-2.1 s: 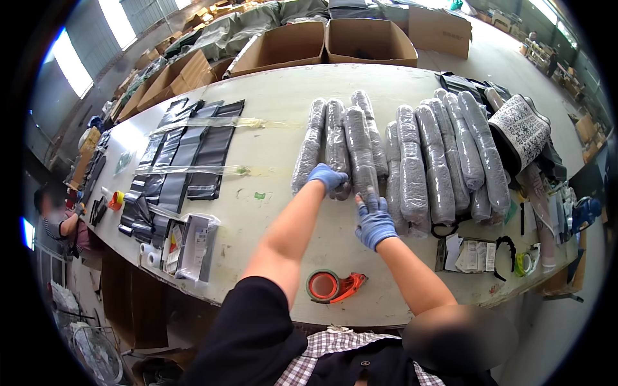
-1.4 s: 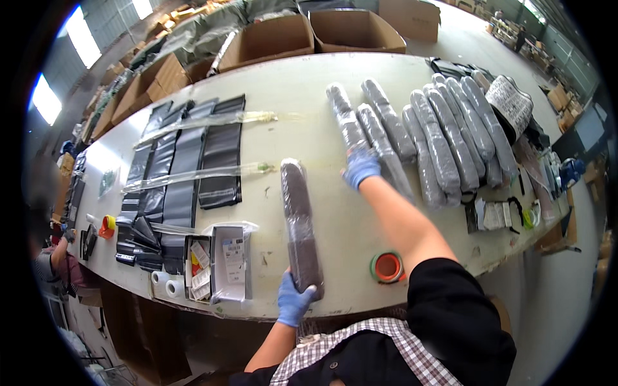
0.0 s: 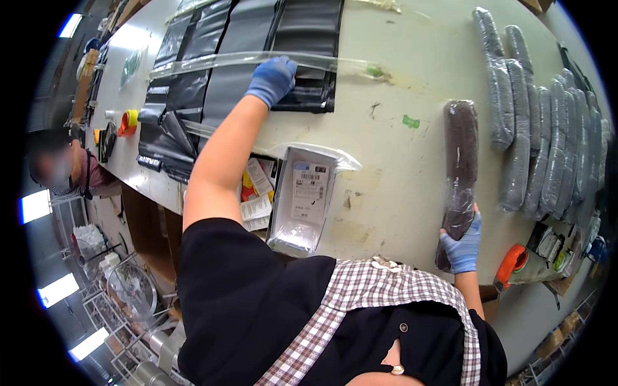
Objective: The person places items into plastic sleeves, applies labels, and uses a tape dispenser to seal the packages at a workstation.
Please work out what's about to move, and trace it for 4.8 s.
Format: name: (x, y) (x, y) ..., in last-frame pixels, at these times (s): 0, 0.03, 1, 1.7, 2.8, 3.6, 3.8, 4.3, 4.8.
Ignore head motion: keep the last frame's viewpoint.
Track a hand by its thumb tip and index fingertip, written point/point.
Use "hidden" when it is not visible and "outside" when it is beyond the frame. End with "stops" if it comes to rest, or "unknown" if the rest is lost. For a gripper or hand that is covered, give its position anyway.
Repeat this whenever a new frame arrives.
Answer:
brown roll in clear wrap: (461, 179) (461, 179) (464, 192) (437, 257) (430, 256) (424, 244) (422, 239) (438, 263) (438, 263)
black plastic mailer sleeve: (307, 48) (306, 51) hidden (451, 162) (466, 177) (452, 174) (449, 169) (472, 190) (468, 200)
small white paper tag: hidden hidden hidden hidden hidden (546, 236) (547, 235) (523, 242) (434, 223)
right hand: (443, 232)/(473, 204) (444, 232)/(473, 204) (456, 241)/(476, 211) (432, 308)/(451, 276) (440, 216)/(440, 212) (540, 233)/(544, 234) (543, 234)/(543, 235) (523, 252)/(525, 252) (443, 232)/(444, 230)

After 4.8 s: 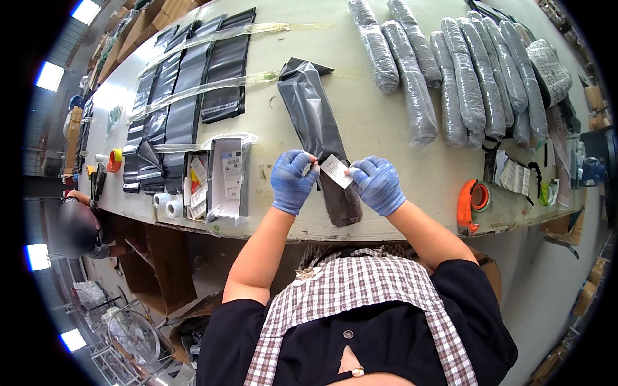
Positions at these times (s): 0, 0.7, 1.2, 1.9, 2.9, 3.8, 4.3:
black plastic mailer sleeve: (311, 114) (311, 111) (310, 111) (310, 114) (309, 136) (290, 153) (290, 159)
small white paper tag: (336, 171) (333, 172) (336, 183) hidden hidden hidden hidden
left hand: (314, 163)/(311, 159) (313, 164)/(312, 159) (316, 165)/(314, 161) (315, 180)/(308, 175) (320, 214)/(319, 208) (299, 233)/(298, 229) (290, 243)/(288, 239)
right hand: (352, 179)/(350, 175) (349, 177)/(346, 171) (339, 180)/(332, 166) (318, 178)/(332, 148) (346, 237)/(356, 231) (324, 219)/(333, 218) (292, 244)/(291, 239)

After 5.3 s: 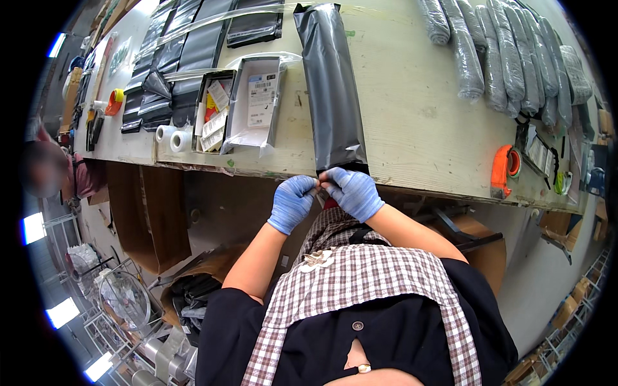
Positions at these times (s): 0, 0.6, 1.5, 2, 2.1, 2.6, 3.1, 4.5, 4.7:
black plastic mailer sleeve: (332, 92) (332, 99) (347, 121) (334, 107) (337, 93) stops
white shipping label: (261, 98) (261, 98) (261, 98) (261, 98) (261, 98) (263, 92) (341, 131) (344, 160) (346, 155)
left hand: (316, 187)/(316, 183) (312, 170)/(328, 162) (335, 204)/(337, 202) (314, 171)/(311, 161) (286, 148)/(281, 128) (265, 119)/(263, 115) (330, 170)/(327, 159) (337, 177)/(335, 174) (341, 180)/(337, 179)
right hand: (326, 184)/(329, 177) (400, 195)/(402, 185) (371, 200)/(371, 202) (368, 189)/(362, 188) (376, 191)/(375, 186) (390, 176)/(387, 169) (339, 147)/(336, 136) (343, 186)/(345, 170) (348, 185)/(349, 175)

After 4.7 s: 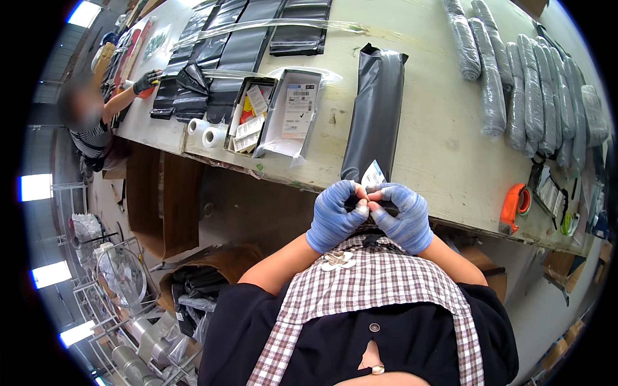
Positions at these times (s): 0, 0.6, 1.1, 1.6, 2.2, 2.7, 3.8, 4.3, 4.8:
black plastic mailer sleeve: (377, 121) (377, 121) (377, 121) (372, 134) (383, 159) (378, 158) (386, 166) (377, 166) (400, 146)
white shipping label: (373, 177) (418, 117) (370, 117) (367, 130) (380, 147) (381, 146) (379, 145) (375, 156) (396, 169)
orange tape dispenser: (516, 207) (516, 207) (516, 207) (516, 207) (456, 230) (439, 250) (380, 238) (461, 194) (482, 154)
left hand: (365, 200)/(361, 198) (256, 215)/(250, 215) (341, 173)/(336, 148) (370, 176)/(342, 134) (395, 256)/(398, 221) (354, 238)/(350, 239) (397, 207)/(422, 196) (386, 209)/(406, 204) (386, 226)/(399, 231)
right hand: (371, 205)/(374, 195) (446, 146)/(447, 143) (360, 133)/(360, 104) (435, 203)/(455, 182) (480, 225)/(466, 209) (462, 246)/(454, 235) (366, 248)/(377, 229) (438, 182)/(465, 180) (371, 253)/(389, 225)

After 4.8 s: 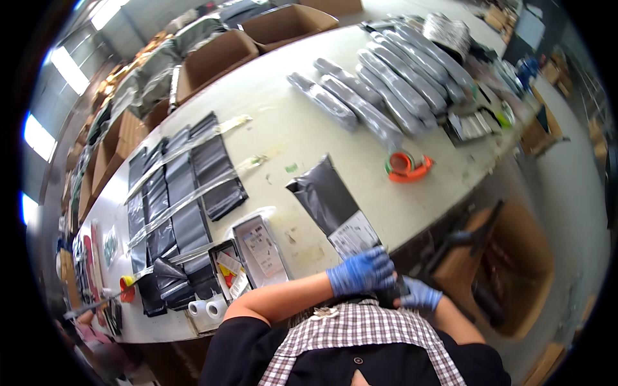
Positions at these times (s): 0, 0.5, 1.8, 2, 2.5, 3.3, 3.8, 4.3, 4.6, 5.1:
black plastic mailer sleeve: (343, 222) (254, 74) hidden hidden hidden hidden hidden hidden hidden hidden
grey roll in clear wrap: (323, 100) (323, 100) (322, 174) (316, 175) (315, 175) (314, 176) (376, 171) (376, 216) (374, 214) (344, 198)
black plastic mailer sleeve: (216, 166) (216, 166) (216, 166) (216, 166) (215, 182) (206, 174) (240, 134) (302, 184) (336, 144) (277, 146)
left hand: (382, 275)/(392, 269) (340, 217)/(335, 193) (211, 236)/(205, 226) (212, 217)/(208, 208) (217, 206)/(215, 203) (185, 182)/(184, 183) (278, 163)/(278, 159) (319, 190)/(316, 180) (312, 191)/(302, 189) (311, 194)/(309, 193)
right hand: (392, 300)/(387, 273) (321, 121)/(307, 109) (361, 214)/(356, 183) (358, 211)/(352, 172) (350, 217)/(345, 176) (346, 215)/(348, 178) (412, 231)/(401, 192) (418, 253)/(401, 218) (410, 249)/(392, 215) (362, 235)/(362, 206)

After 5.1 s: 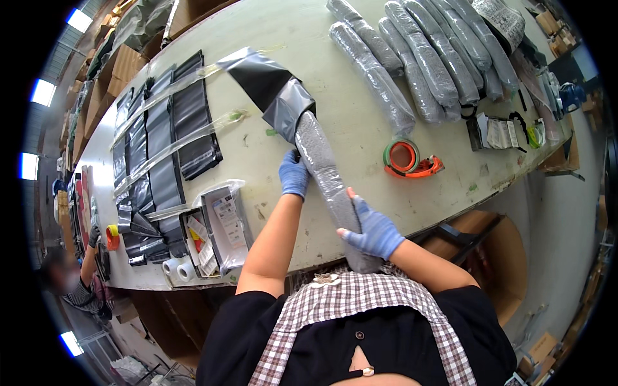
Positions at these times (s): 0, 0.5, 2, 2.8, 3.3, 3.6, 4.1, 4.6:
grey roll in clear wrap: (331, 188) (327, 182) (354, 222) (354, 222) (349, 219) (353, 222) hidden hidden
black plastic mailer sleeve: (272, 95) (282, 82) (355, 112) (332, 122) (320, 126) (319, 122) (320, 146) (287, 153)
small white paper tag: hidden hidden (488, 136) (341, 196) (338, 185) hidden hidden hidden
left hand: (303, 154)/(301, 152) (296, 150)/(292, 147) (330, 179)/(340, 163) (326, 180)/(333, 167) (324, 206)/(312, 188) (325, 198)/(320, 196) (334, 223)/(332, 216) (306, 229)/(306, 226)
right hand: (343, 230)/(352, 193) (317, 115)/(323, 112) (492, 138)/(496, 139) (360, 207)/(360, 205) (360, 245)/(358, 221) (336, 202)/(342, 175) (354, 239)/(349, 218) (308, 230)/(306, 222)

